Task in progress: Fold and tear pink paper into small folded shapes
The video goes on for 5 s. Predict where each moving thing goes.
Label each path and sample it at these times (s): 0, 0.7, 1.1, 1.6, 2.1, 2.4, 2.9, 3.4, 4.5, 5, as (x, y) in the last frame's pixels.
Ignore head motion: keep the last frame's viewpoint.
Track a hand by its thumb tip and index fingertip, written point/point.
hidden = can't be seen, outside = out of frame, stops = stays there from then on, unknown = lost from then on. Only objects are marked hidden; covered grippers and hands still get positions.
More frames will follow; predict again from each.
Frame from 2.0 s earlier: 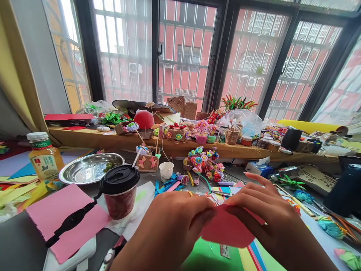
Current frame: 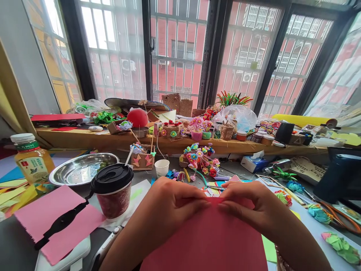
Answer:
left hand: (205, 203)/(213, 208) (206, 213)/(210, 221) (207, 210)/(210, 217) (209, 207)/(218, 214) (209, 209)/(215, 217) (212, 223)/(201, 218) (210, 220)/(199, 225) (208, 215)/(198, 221) (207, 210)/(197, 219) (208, 206)/(202, 214)
right hand: (217, 203)/(217, 212) (219, 205)/(220, 216) (221, 206)/(218, 219) (222, 204)/(221, 215) (221, 212)/(221, 218) (223, 215)/(225, 221) (222, 211)/(222, 216) (221, 210)/(222, 216) (218, 205)/(220, 209) (218, 202)/(219, 205)

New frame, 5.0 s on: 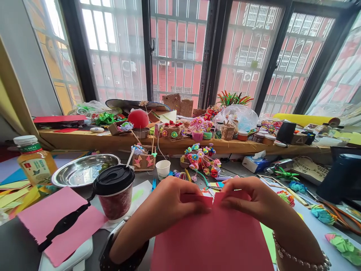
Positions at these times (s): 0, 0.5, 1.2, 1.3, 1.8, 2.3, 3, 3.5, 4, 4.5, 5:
reddish-pink paper sheet: (212, 239) (209, 225) (206, 223) (206, 223) (207, 222) (212, 222) (211, 205) (203, 183) (208, 200) (207, 194) (210, 206)
left hand: (210, 207)/(203, 215) (198, 189)/(192, 196) (191, 191)/(189, 194) (192, 190)/(190, 194) (193, 191)/(189, 196) (196, 189)/(187, 199) (185, 170)/(184, 159) (181, 165)/(183, 163) (180, 163)/(182, 169) (180, 163)/(178, 171) (177, 166)/(177, 174)
right hand: (219, 203)/(221, 206) (235, 169)/(230, 164) (228, 174)/(222, 172) (229, 174)/(222, 173) (223, 181)/(220, 178) (225, 180)/(227, 183) (228, 167)/(228, 170) (234, 160)/(234, 164) (237, 163)/(238, 166) (238, 162)/(237, 163) (235, 167)/(236, 172)

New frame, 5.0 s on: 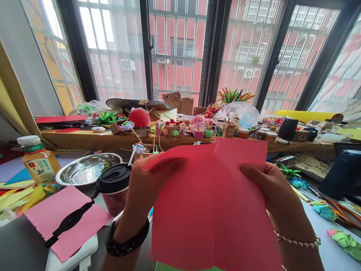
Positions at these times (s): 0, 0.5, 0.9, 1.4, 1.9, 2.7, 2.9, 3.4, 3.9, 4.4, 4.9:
reddish-pink paper sheet: (213, 203) (210, 183) (217, 199) (217, 198) (211, 184) (211, 197) (209, 188) (210, 189) (214, 199) (213, 198) (218, 199)
left hand: (179, 164)/(179, 172) (180, 161)/(179, 163) (181, 161)/(180, 168) (178, 161)/(178, 172) (178, 158)/(177, 157) (179, 161)/(178, 166) (183, 165)/(182, 170) (185, 164)/(182, 170) (182, 165)/(182, 172) (184, 164)/(174, 180) (182, 161)/(182, 157)

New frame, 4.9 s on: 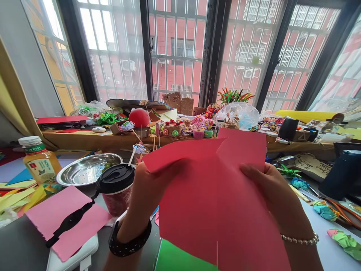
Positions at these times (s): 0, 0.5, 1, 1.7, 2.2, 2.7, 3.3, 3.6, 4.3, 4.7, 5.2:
reddish-pink paper sheet: (217, 199) (216, 197) (206, 172) (207, 186) (211, 200) (211, 200) (210, 198) (210, 201) (196, 187) (205, 198) (208, 198)
left hand: (181, 162)/(181, 157) (183, 166)/(187, 168) (183, 155)/(183, 166) (175, 146)/(184, 146) (201, 177)/(207, 178) (202, 180)/(203, 180) (190, 176)/(192, 177) (193, 179)/(196, 183) (184, 174)/(186, 176) (195, 184)/(200, 186) (201, 183)/(203, 185)
right hand: (237, 166)/(240, 169) (234, 165)/(235, 169) (260, 157)/(227, 154) (219, 165)/(216, 169) (212, 179)/(208, 182) (213, 182)/(207, 184) (216, 181)/(211, 184) (217, 181)/(212, 185) (234, 166)/(232, 165) (209, 185)/(205, 188) (209, 184)/(205, 187)

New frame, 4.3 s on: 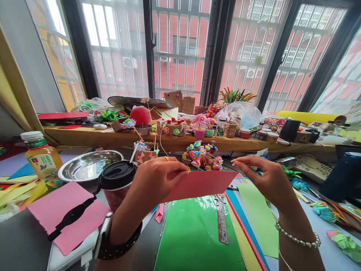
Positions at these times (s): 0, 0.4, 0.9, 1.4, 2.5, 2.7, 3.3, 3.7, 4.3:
reddish-pink paper sheet: (197, 184) (206, 196) (209, 196) (209, 194) (194, 174) (195, 160) (213, 152) (207, 173) (205, 179)
left hand: (185, 172)/(187, 174) (196, 182)/(201, 183) (202, 181)/(204, 183) (189, 178)/(193, 180) (186, 163)/(186, 165) (182, 150)/(182, 152) (212, 171)/(189, 137) (226, 177)/(212, 151) (227, 180)/(221, 164)
right hand: (235, 165)/(233, 164) (210, 183)/(206, 186) (210, 182)/(206, 185) (218, 178)/(215, 182) (245, 155)/(242, 151) (239, 157)/(232, 152) (223, 163)/(223, 167) (208, 178)/(215, 183) (203, 189)/(208, 174)

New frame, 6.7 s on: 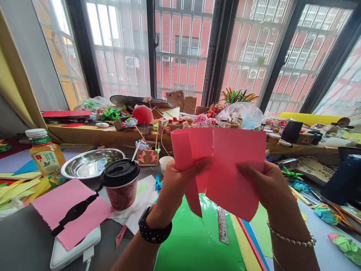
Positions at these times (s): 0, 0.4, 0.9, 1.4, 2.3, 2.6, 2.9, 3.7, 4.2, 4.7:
reddish-pink paper sheet: (217, 169) (216, 174) (217, 171) (216, 169) (216, 173) (214, 172) (212, 167) (208, 163) (208, 163) (213, 163)
left hand: (211, 161)/(210, 157) (206, 159)/(206, 154) (206, 158)/(207, 153) (208, 159)/(207, 155) (206, 160)/(206, 155) (205, 162)/(206, 157) (205, 162)/(200, 158) (193, 159)/(190, 164) (199, 165)/(190, 176) (202, 164)/(200, 159)
right hand: (236, 163)/(239, 165) (240, 166)/(246, 168) (239, 164)/(243, 166) (237, 162)/(238, 166) (237, 162)/(235, 165) (237, 164)/(236, 167) (237, 170)/(239, 170) (238, 170)/(234, 172) (236, 173)/(236, 170) (239, 168)/(243, 165)

